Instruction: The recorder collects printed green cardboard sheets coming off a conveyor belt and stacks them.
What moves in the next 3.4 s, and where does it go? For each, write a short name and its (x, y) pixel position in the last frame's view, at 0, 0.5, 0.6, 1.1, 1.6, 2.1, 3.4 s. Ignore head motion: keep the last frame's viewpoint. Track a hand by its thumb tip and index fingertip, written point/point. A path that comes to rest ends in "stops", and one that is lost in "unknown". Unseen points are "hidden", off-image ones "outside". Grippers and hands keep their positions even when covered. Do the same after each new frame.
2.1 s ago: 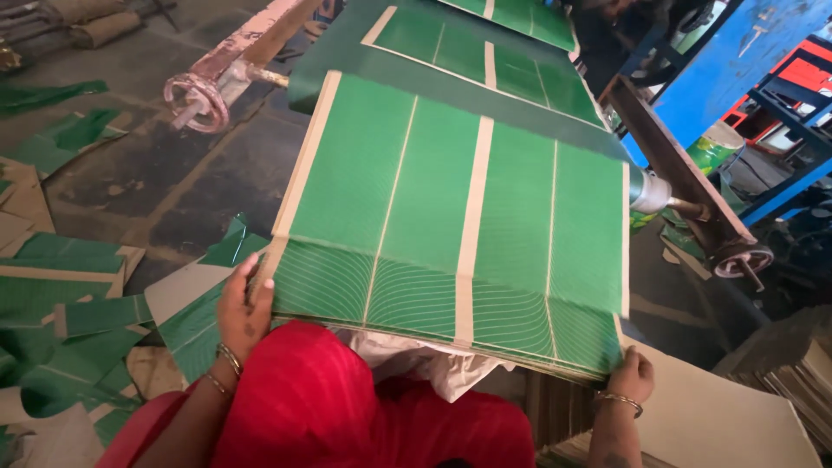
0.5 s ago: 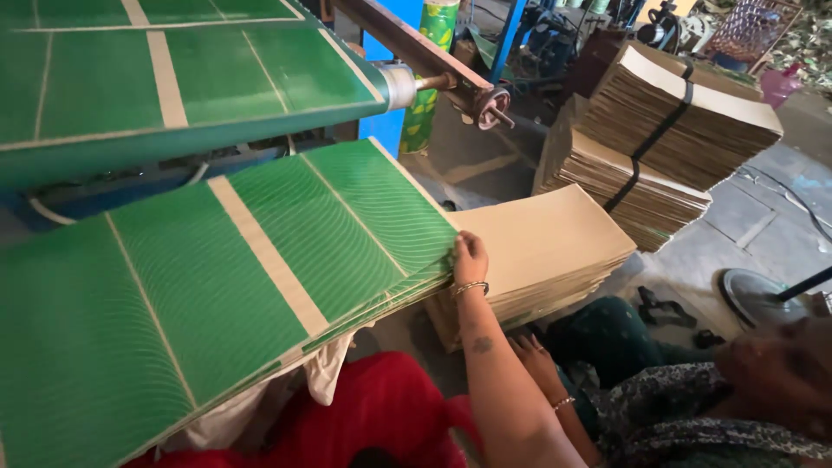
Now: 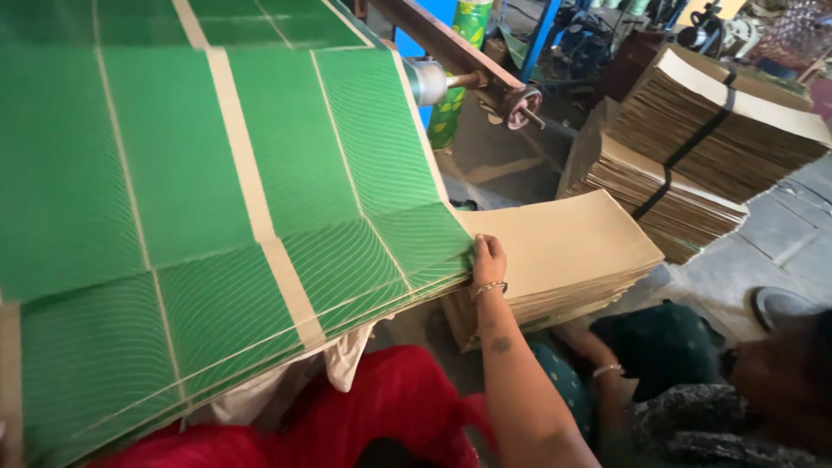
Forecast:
stack of green printed cardboard sheets: (241, 319) (245, 280) (246, 284) (278, 303) (288, 259) (302, 279) (294, 268)
right hand: (481, 235)/(478, 236) (485, 235)/(482, 231) (482, 236)/(479, 232) (482, 230)/(481, 228) (496, 235)/(496, 233) (492, 232)/(489, 234) (519, 223)/(510, 226)

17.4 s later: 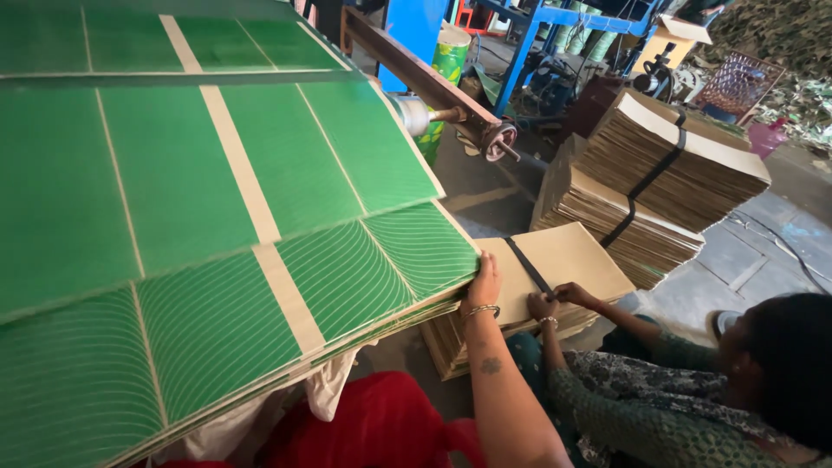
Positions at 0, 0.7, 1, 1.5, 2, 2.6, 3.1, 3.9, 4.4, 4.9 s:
stack of green printed cardboard sheets: (234, 331) (238, 290) (273, 292) (265, 270) (285, 281) (278, 269) (279, 297) (281, 261) (300, 294) (275, 266)
right hand: (487, 255)/(476, 249) (489, 251)/(485, 241) (486, 248)/(484, 238) (506, 244)/(496, 234) (505, 245)/(494, 245) (513, 251)/(513, 239) (495, 247)/(494, 239) (491, 251)/(486, 239) (511, 244)/(503, 231) (503, 248)/(485, 245)

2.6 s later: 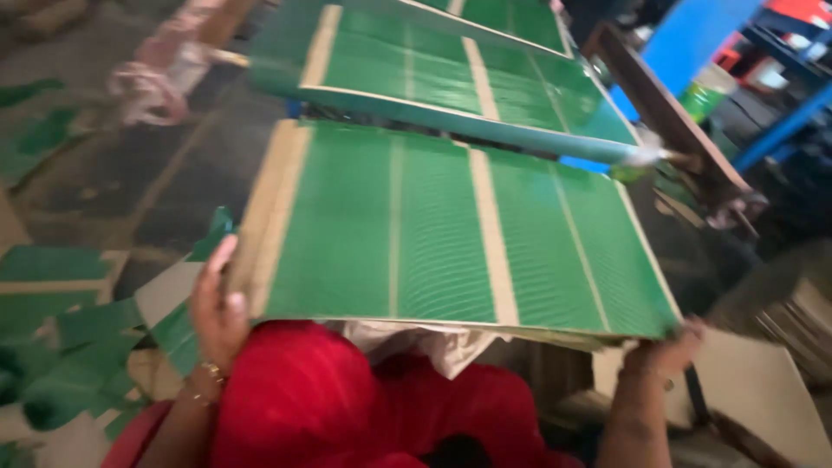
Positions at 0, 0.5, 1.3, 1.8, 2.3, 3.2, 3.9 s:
stack of green printed cardboard sheets: (455, 234) (450, 256) (448, 232) (452, 270) (444, 235) (453, 229) (460, 257)
left hand: (237, 286)/(227, 242) (234, 262)/(241, 237) (247, 268)/(247, 245) (244, 269)/(234, 243) (246, 268)/(239, 246) (267, 249)/(259, 236) (259, 249)/(239, 215)
right hand: (687, 326)/(691, 313) (664, 312)/(666, 303) (657, 314)/(657, 298) (689, 318)/(683, 299) (678, 318)/(655, 304) (655, 295)/(653, 294) (693, 292)/(673, 286)

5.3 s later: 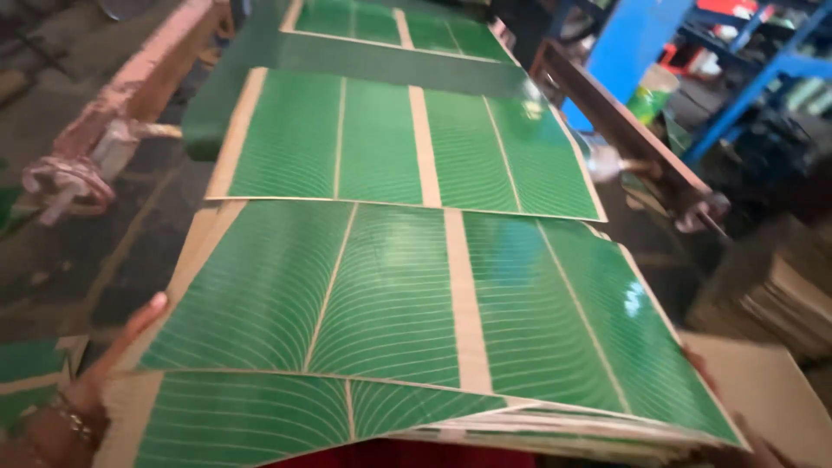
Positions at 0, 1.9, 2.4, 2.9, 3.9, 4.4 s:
stack of green printed cardboard sheets: (410, 377) outside outside outside hidden hidden
green printed cardboard sheet: hidden (492, 298) (505, 333) (576, 308) (418, 334) (404, 370)
green printed cardboard sheet: hidden (384, 197) (408, 195) (368, 251) hidden hidden
left hand: (164, 298)/(206, 316) (481, 413)/(498, 359) (389, 266)/(371, 205) (237, 289)/(220, 274) (245, 347)/(231, 330) (224, 335)/(205, 337)

